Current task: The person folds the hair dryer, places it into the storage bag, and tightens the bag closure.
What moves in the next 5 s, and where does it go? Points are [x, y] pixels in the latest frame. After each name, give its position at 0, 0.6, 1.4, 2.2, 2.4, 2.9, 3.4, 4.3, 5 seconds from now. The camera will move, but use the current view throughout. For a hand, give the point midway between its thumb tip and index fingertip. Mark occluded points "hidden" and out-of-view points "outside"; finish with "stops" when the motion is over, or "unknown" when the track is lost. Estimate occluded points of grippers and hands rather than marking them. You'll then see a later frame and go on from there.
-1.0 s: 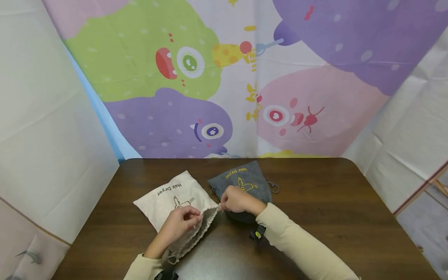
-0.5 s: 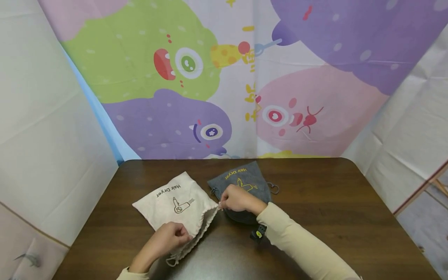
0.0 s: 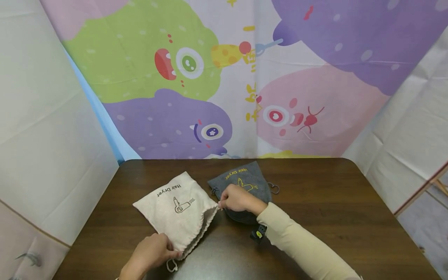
cream drawstring hair dryer bag: [178, 212] [177, 212] [178, 207] [177, 198] [176, 196] [174, 195] [178, 197] [183, 203] [185, 202]
left hand: [177, 252] [178, 253] [167, 233] [140, 204] [127, 205] [113, 205] [118, 204] [141, 200] [161, 186]
right hand: [219, 204] [218, 204] [226, 198] [224, 172] [231, 167] [244, 164] [250, 169] [238, 173] [224, 169]

